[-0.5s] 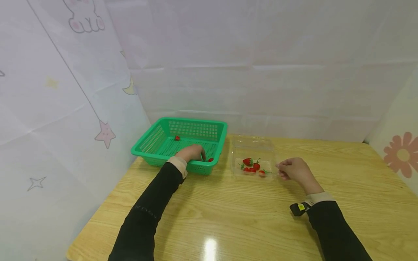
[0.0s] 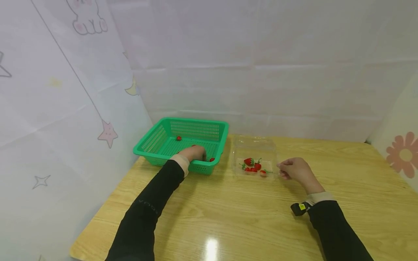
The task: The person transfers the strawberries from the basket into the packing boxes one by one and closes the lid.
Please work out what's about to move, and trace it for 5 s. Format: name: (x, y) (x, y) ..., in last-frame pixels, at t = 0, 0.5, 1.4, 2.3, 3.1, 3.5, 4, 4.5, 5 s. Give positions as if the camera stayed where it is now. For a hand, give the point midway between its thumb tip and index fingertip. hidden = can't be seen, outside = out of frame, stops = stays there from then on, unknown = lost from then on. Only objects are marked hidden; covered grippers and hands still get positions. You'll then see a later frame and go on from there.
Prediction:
red strawberry: hidden hidden (230, 149) (248, 162) (249, 166) (248, 167) (246, 167) stops

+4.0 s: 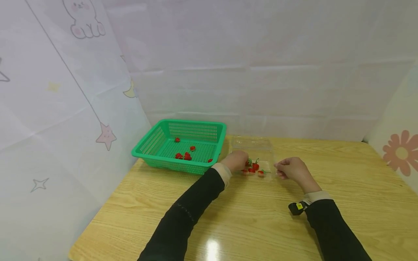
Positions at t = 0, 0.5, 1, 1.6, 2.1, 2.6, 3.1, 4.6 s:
left hand: (249, 166) (243, 154) (213, 147) (214, 162) (215, 163) (214, 163) (214, 163) (212, 159)

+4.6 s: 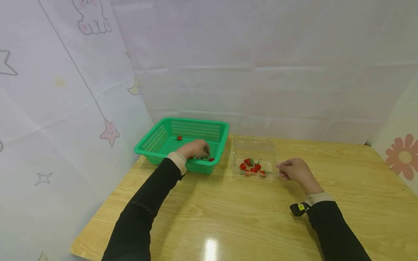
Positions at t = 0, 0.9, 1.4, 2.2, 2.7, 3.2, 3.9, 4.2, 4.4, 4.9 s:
red strawberry: hidden (236, 145) (252, 165) (253, 168) (251, 168) stops
left hand: (214, 158) (247, 151) (261, 163) (258, 169) (257, 170) (255, 160) (221, 149) (215, 158) (213, 161) (212, 161)

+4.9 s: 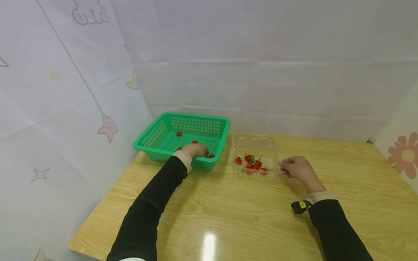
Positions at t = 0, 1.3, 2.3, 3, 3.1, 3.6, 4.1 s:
left hand: (212, 158) (212, 152) (250, 149) (253, 159) stops

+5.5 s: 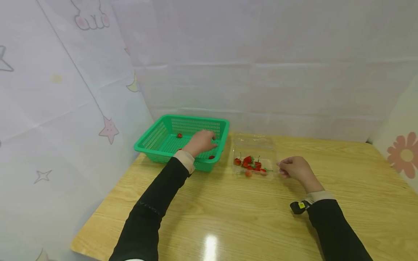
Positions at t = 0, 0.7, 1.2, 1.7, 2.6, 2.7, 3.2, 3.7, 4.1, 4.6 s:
red strawberry: (212, 157) (212, 157) hidden hidden (232, 141) (239, 144) (248, 160) hidden hidden hidden
left hand: (221, 144) (219, 158) (218, 159) (218, 159) (241, 144) (247, 148) (249, 162) (249, 161) (250, 164) (250, 165)

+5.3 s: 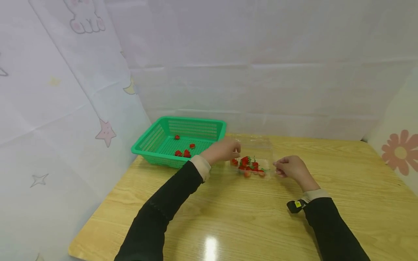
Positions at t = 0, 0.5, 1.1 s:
left hand: (245, 156) (215, 146) unknown

